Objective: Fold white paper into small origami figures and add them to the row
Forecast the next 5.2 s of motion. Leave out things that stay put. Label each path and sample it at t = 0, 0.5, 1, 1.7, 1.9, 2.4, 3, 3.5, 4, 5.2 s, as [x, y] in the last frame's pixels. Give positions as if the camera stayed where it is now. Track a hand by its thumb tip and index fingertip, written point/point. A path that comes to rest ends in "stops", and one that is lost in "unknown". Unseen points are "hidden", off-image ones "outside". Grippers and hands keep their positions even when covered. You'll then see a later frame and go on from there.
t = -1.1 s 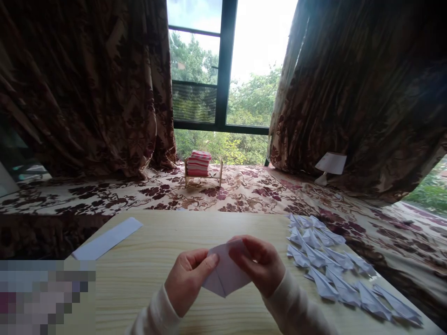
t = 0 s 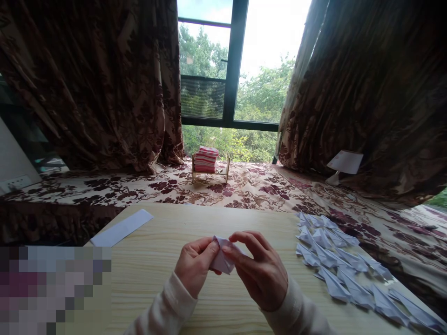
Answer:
white origami paper being folded: [223, 256] [222, 257] [229, 255] [235, 258] [234, 260] [238, 268] [228, 232] [235, 253] [231, 268] [239, 256]
left hand: [226, 241]/[228, 248] [222, 237]/[225, 250] [226, 241]/[226, 252] [233, 246]/[235, 252] [232, 246]/[233, 247] [235, 254]/[238, 264] [215, 227]/[213, 226] [231, 244]/[233, 248] [226, 250]/[226, 261] [231, 246]/[232, 239]
right hand: [239, 259]/[222, 252] [241, 256]/[224, 251] [243, 242]/[232, 239] [240, 242]/[239, 256] [242, 244]/[240, 256] [241, 254]/[241, 267] [253, 224]/[246, 234] [239, 249]/[237, 253] [235, 249]/[230, 249] [241, 237]/[237, 250]

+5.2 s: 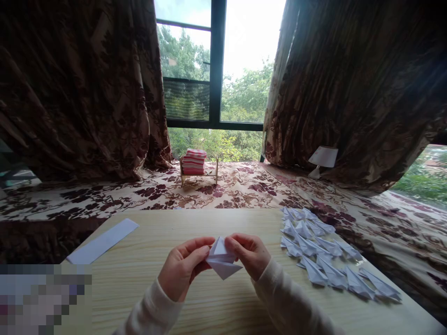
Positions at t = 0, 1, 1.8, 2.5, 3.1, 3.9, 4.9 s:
white origami paper being folded: [223, 258] [225, 258] [226, 262] [222, 260] [227, 266] [230, 270] [232, 265]
left hand: [214, 249]/[216, 242] [218, 253]/[216, 256] [221, 255]/[225, 260] [217, 252]/[217, 269] [222, 253]/[219, 267] [230, 266]/[226, 291] [224, 259]/[222, 278]
right hand: [225, 239]/[222, 252] [226, 239]/[224, 248] [224, 244]/[225, 252] [228, 235]/[226, 256] [223, 243]/[226, 253] [221, 252]/[224, 259] [223, 240]/[230, 258]

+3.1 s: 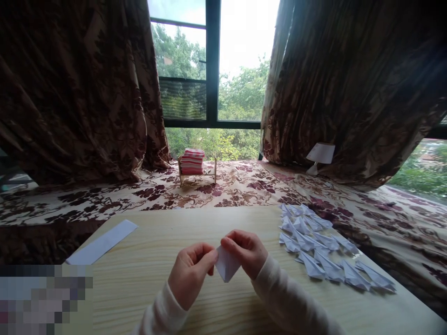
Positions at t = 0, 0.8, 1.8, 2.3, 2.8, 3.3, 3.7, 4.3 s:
white origami paper being folded: [226, 262] [229, 267] [231, 262] [224, 247] [220, 249] [224, 252] [219, 247] [223, 249]
left hand: [220, 250]/[218, 263] [228, 263]/[225, 287] [223, 256]/[221, 274] [220, 252]/[215, 273] [215, 246]/[212, 264] [215, 248]/[209, 270] [212, 244]/[210, 261] [213, 252]/[221, 256]
right hand: [222, 240]/[225, 250] [220, 249]/[223, 256] [222, 238]/[229, 255] [227, 236]/[233, 251] [222, 238]/[230, 256] [226, 233]/[235, 251] [230, 229]/[226, 239] [224, 239]/[220, 233]

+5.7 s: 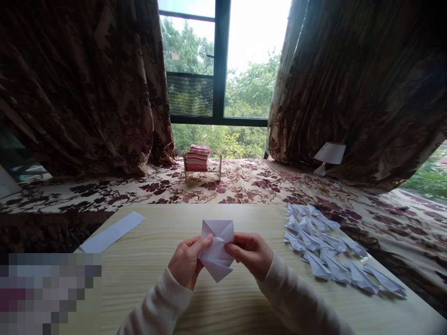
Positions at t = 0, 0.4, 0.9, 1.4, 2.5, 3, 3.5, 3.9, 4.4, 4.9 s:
white origami paper being folded: [217, 248] [219, 241] [214, 233] [221, 256] [223, 270] [227, 271] [227, 271] [227, 271] [220, 332] [221, 334]
left hand: [217, 236]/[221, 239] [218, 239]/[218, 238] [213, 239]/[211, 238] [213, 250]/[223, 225] [215, 236]/[221, 234] [213, 233]/[225, 237] [217, 243]/[222, 232] [216, 240]/[223, 233] [207, 292]/[211, 305] [215, 324]/[222, 296]
right hand: [224, 249]/[220, 253] [235, 225]/[232, 234] [240, 229]/[241, 229] [245, 253]/[239, 256] [227, 244]/[217, 248] [228, 243]/[218, 246] [228, 243]/[218, 244] [227, 242]/[219, 245] [228, 291]/[225, 294] [231, 301]/[228, 305]

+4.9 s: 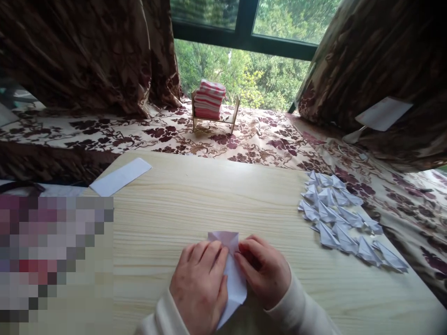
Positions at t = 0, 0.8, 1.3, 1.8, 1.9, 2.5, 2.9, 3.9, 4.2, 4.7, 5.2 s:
white origami paper being folded: [229, 277] [228, 284] [229, 285] [229, 288] [230, 289] [232, 295] [232, 289] [227, 281] [225, 277] [225, 282] [226, 281]
left hand: [224, 271]/[231, 250] [215, 250]/[216, 250] [219, 252]/[221, 253] [216, 255]/[227, 258] [216, 255]/[227, 258] [220, 276]/[227, 262] [221, 276]/[230, 262] [218, 276]/[223, 266] [217, 257]/[221, 261] [216, 258]/[219, 267] [214, 261]/[227, 248]
right hand: [239, 254]/[235, 256] [236, 254]/[242, 267] [237, 255]/[241, 269] [239, 262]/[235, 269] [240, 265]/[234, 271] [238, 270]/[234, 268] [238, 267]/[242, 281] [241, 271]/[238, 278] [237, 265]/[236, 269] [233, 262]/[233, 263] [231, 260]/[228, 259]

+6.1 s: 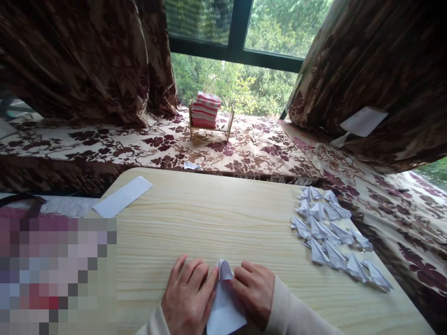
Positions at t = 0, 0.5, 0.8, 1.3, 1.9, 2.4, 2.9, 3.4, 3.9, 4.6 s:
left hand: [211, 286]/[221, 269] [213, 301]/[223, 279] [221, 314]/[229, 288] [227, 313]/[229, 283] [228, 309]/[229, 283] [224, 311]/[231, 283] [221, 315]/[230, 287] [221, 311]/[232, 286] [222, 308]/[231, 285] [225, 309]/[230, 284]
right hand: [230, 284]/[234, 289] [230, 282]/[236, 292] [232, 287]/[232, 290] [238, 275]/[222, 271] [218, 268]/[228, 270] [237, 250]/[229, 252] [231, 275]/[234, 286] [229, 278]/[226, 274] [237, 282]/[227, 280] [230, 280]/[226, 280]

